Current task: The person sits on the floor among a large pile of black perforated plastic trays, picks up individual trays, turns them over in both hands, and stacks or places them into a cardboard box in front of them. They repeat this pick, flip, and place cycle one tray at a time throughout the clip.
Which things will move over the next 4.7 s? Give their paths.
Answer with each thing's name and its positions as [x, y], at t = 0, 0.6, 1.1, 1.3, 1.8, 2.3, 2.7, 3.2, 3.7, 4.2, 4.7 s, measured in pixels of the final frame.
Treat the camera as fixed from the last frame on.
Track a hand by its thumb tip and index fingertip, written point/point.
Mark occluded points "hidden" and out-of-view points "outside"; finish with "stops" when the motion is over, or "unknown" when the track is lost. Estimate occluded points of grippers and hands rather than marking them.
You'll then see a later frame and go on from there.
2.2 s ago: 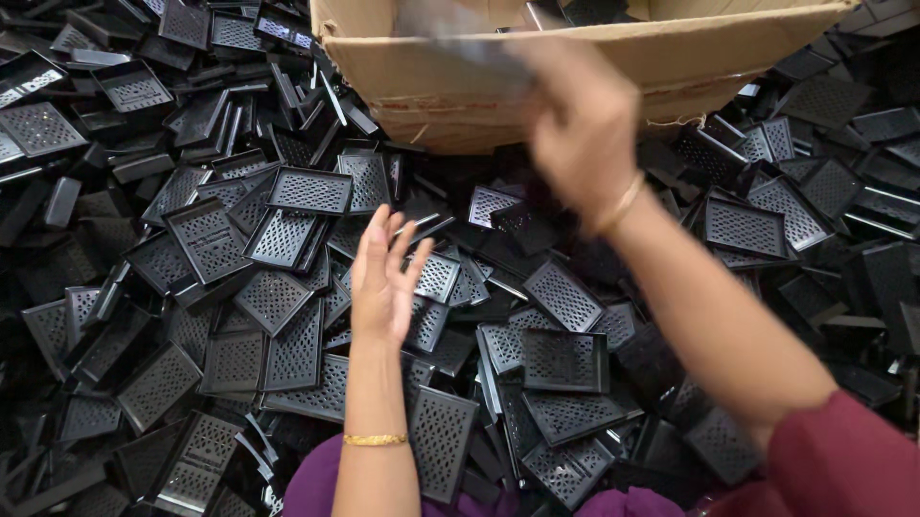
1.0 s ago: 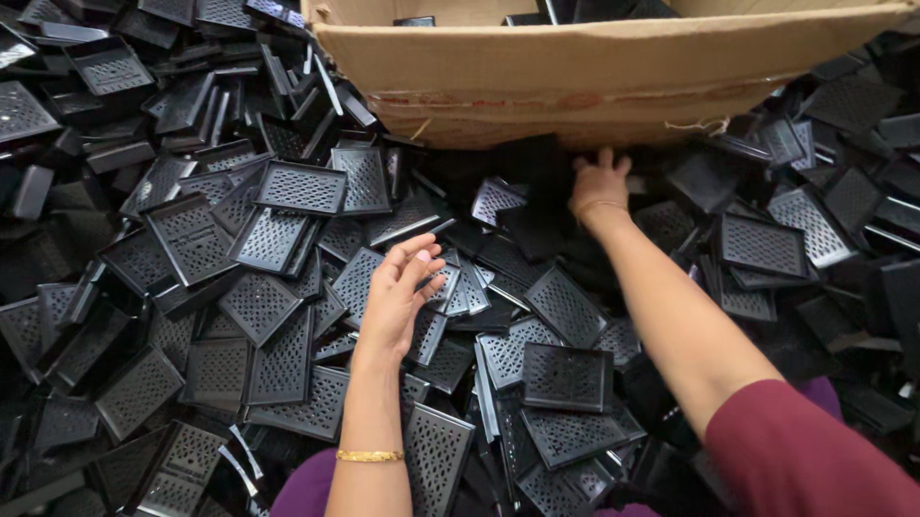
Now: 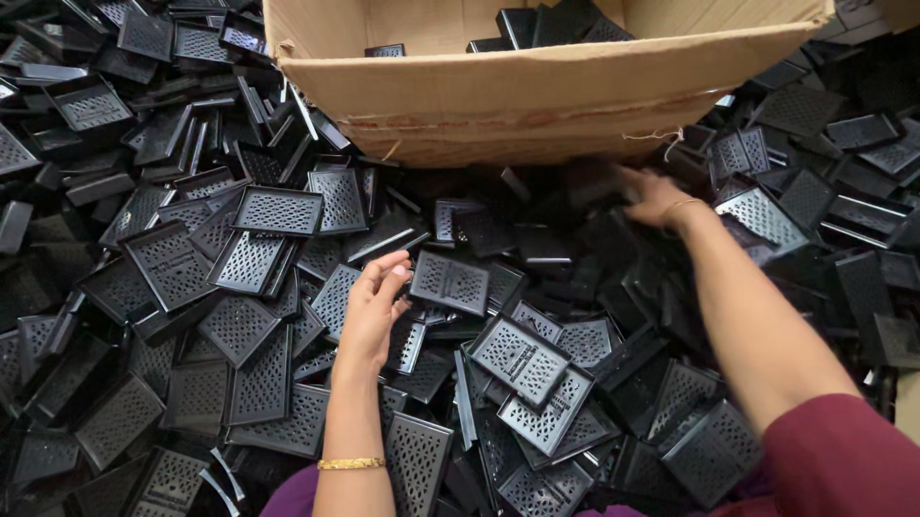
black perforated tray: [450, 281] [419, 280] [492, 270] [498, 244] [501, 252] [406, 271] [464, 289] [479, 253] [473, 284] [483, 293] [467, 280]
black perforated tray: hidden hidden hidden hidden hidden [603, 258] [556, 256] [504, 233] [514, 289] [519, 296] [475, 261]
left hand: [402, 268]/[405, 256] [402, 280]/[390, 255] [450, 272]/[457, 220] [444, 249]/[462, 193] [468, 255]/[473, 228] [370, 266]/[354, 216] [443, 287]/[429, 222] [490, 274]/[481, 208] [496, 329]/[479, 236] [504, 342]/[488, 245] [410, 261]/[429, 250]
right hand: [614, 213]/[603, 157] [523, 294]/[507, 255] [534, 301]/[522, 226] [542, 245]/[528, 217] [537, 219]/[513, 221] [549, 311]/[579, 258] [552, 256]/[574, 222] [493, 278]/[520, 270] [505, 334]/[507, 248] [514, 341]/[502, 257] [516, 304]/[507, 249]

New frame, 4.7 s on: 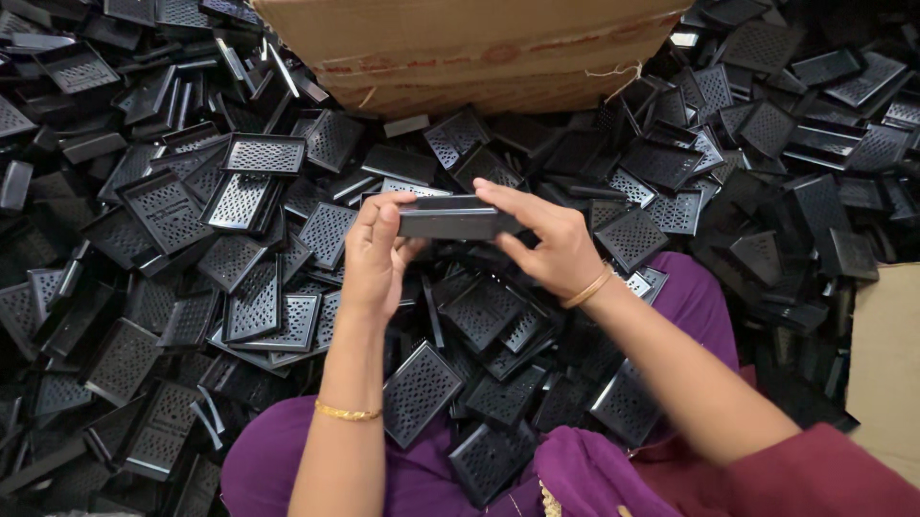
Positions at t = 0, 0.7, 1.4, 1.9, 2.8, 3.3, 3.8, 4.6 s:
black perforated tray: [393, 237] [403, 236] [377, 236] [375, 239] [386, 224] [423, 236] [414, 235] [436, 241]
black perforated tray: hidden hidden hidden hidden [462, 279] [440, 225] [446, 213] [477, 241]
left hand: [393, 209]/[412, 201] [404, 229]/[386, 196] [345, 215]/[348, 188] [316, 207]/[335, 176] [331, 217]/[340, 175] [405, 231]/[408, 194] [443, 264]/[422, 197] [463, 285]/[439, 193]
right hand: [495, 244]/[483, 189] [507, 108]/[508, 83] [424, 221]/[410, 176] [471, 281]/[475, 217] [470, 267]/[472, 258] [482, 239]/[451, 192] [465, 259]/[450, 188] [474, 287]/[455, 202]

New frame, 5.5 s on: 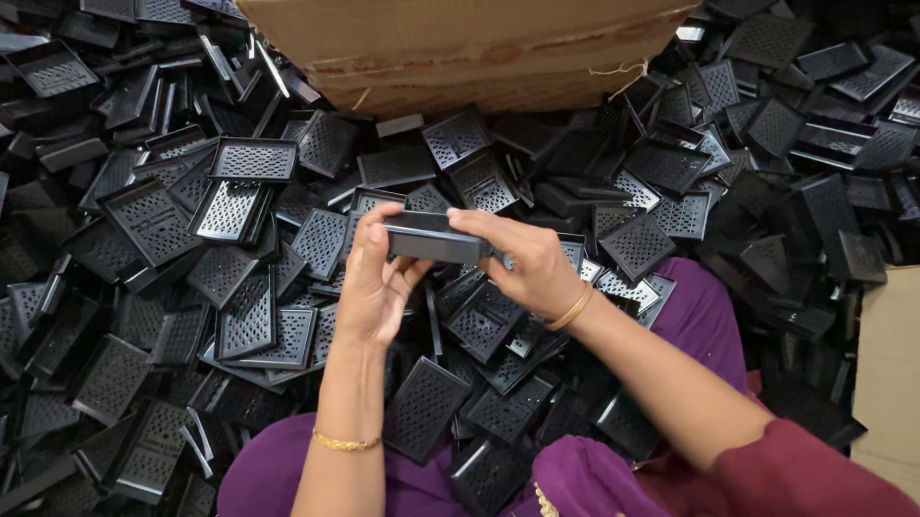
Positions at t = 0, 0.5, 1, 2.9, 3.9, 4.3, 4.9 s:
black perforated tray: [436, 224] [469, 246] [464, 252] hidden hidden hidden hidden
black perforated tray: hidden hidden hidden [401, 242] [412, 239] [397, 239] [432, 236]
black perforated tray: hidden hidden hidden hidden [448, 247] [453, 269] [467, 241]
left hand: [378, 228]/[395, 207] [464, 283]/[442, 208] [451, 268]/[423, 198] [413, 273]/[404, 206] [414, 249]/[412, 194] [391, 252]/[395, 188] [452, 284]/[421, 190]
right hand: [480, 261]/[454, 214] [472, 271]/[458, 222] [492, 303]/[470, 227] [468, 36]/[473, 30] [444, 272]/[450, 245] [443, 301]/[446, 244] [467, 287]/[464, 197]

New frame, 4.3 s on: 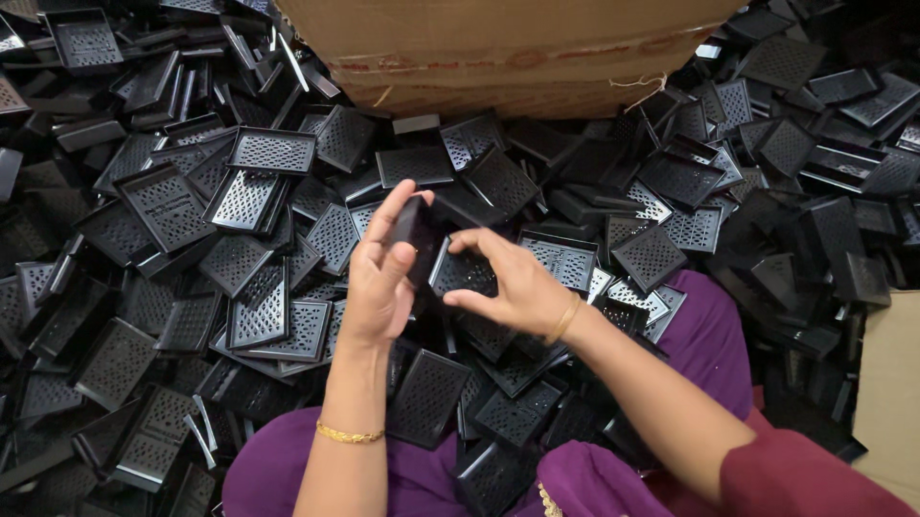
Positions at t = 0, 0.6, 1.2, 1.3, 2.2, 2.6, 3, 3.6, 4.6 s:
black perforated tray: [410, 237] [444, 236] [453, 253] [450, 239] hidden hidden hidden hidden hidden
black perforated tray: [463, 270] [479, 243] [482, 253] [453, 219] hidden hidden hidden hidden hidden
black perforated tray: hidden [386, 219] [386, 219] [388, 219] [395, 221] [407, 219] [428, 246] [424, 244] [434, 246]
black perforated tray: hidden hidden hidden hidden hidden [469, 219] [447, 231] [464, 239] [471, 247]
left hand: [405, 250]/[409, 187] [462, 285]/[435, 190] [466, 282]/[449, 209] [405, 229]/[406, 196] [382, 258]/[373, 244] [395, 258]/[378, 237] [449, 273]/[426, 205] [440, 282]/[424, 205] [446, 278]/[427, 207]
right hand: [452, 302]/[457, 245] [477, 289]/[478, 199] [471, 297]/[471, 211] [479, 279]/[477, 208] unknown

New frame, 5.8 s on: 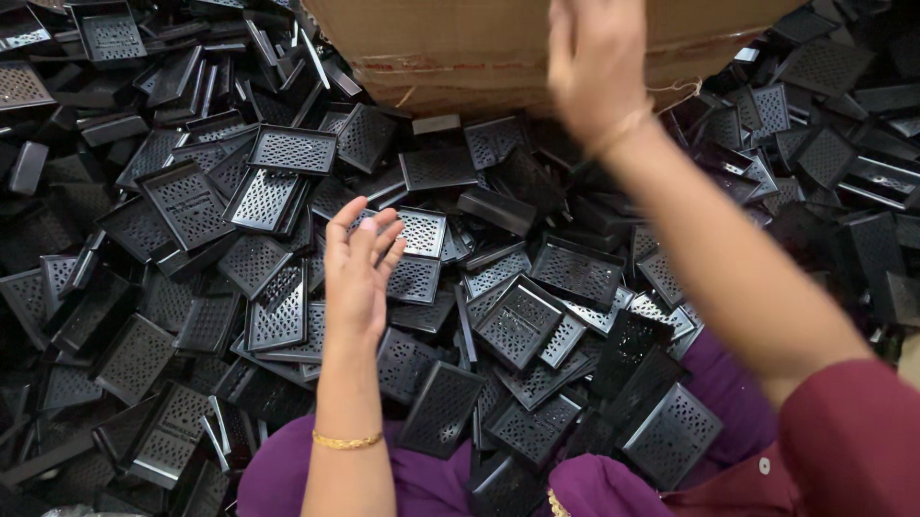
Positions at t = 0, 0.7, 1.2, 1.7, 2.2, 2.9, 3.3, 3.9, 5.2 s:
black perforated tray: [497, 210] [453, 253] [453, 251] [461, 257] [469, 262] [461, 249] hidden hidden hidden
black perforated tray: hidden hidden [477, 246] [493, 255] [495, 260] [463, 230] hidden hidden hidden
black perforated tray: hidden hidden [523, 189] [523, 189] [523, 189] [523, 189] [523, 189] [523, 213] [439, 232]
left hand: [365, 220]/[362, 200] [430, 244]/[411, 193] [470, 290]/[449, 208] [484, 302]/[465, 218] [492, 305]/[472, 221] [410, 229]/[423, 216] [382, 223]/[386, 204] [475, 266]/[467, 210] [451, 252]/[431, 191]
right hand: [558, 58]/[550, 37] [475, 244]/[463, 234] [487, 282]/[490, 254] [492, 295]/[477, 215] [494, 305]/[477, 221] [499, 259]/[476, 218] unknown

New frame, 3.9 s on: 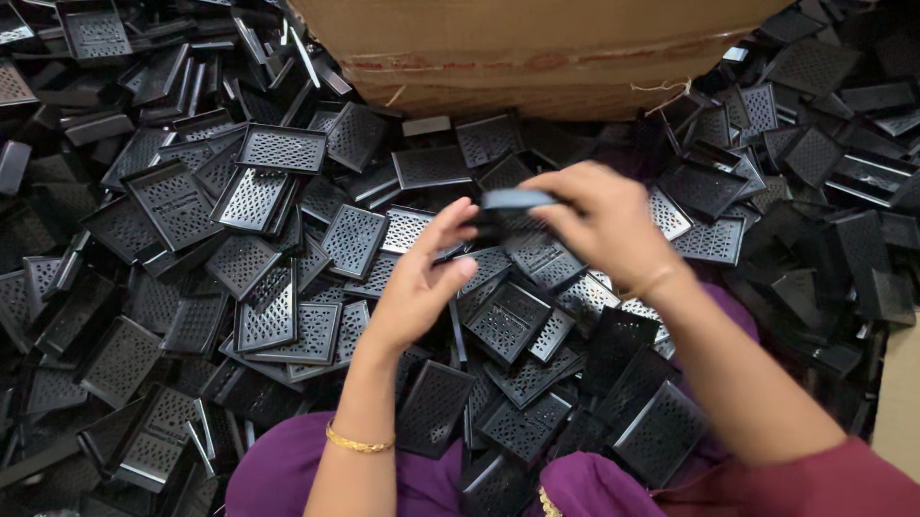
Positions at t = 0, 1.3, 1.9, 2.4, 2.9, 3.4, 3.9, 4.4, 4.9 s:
black perforated tray: [515, 213] [430, 232] [444, 257] [443, 241] hidden hidden hidden hidden hidden
black perforated tray: hidden [480, 247] [477, 253] [449, 225] hidden hidden hidden hidden hidden
black perforated tray: hidden [501, 188] [501, 188] [501, 188] [501, 188] [475, 169] [370, 235] [409, 266] [432, 235]
black perforated tray: hidden hidden hidden hidden hidden hidden [457, 236] [436, 249] [451, 238]
left hand: [467, 266]/[459, 210] [443, 251]/[422, 190] [461, 269]/[450, 212] [384, 218]/[410, 210] [385, 222]/[399, 211] [395, 220]/[396, 204] [323, 216]/[361, 200] [371, 220]/[405, 199] [447, 273]/[424, 192]
right hand: [546, 212]/[541, 188] [468, 284]/[465, 196] [468, 290]/[464, 204] [486, 253]/[468, 215] unknown

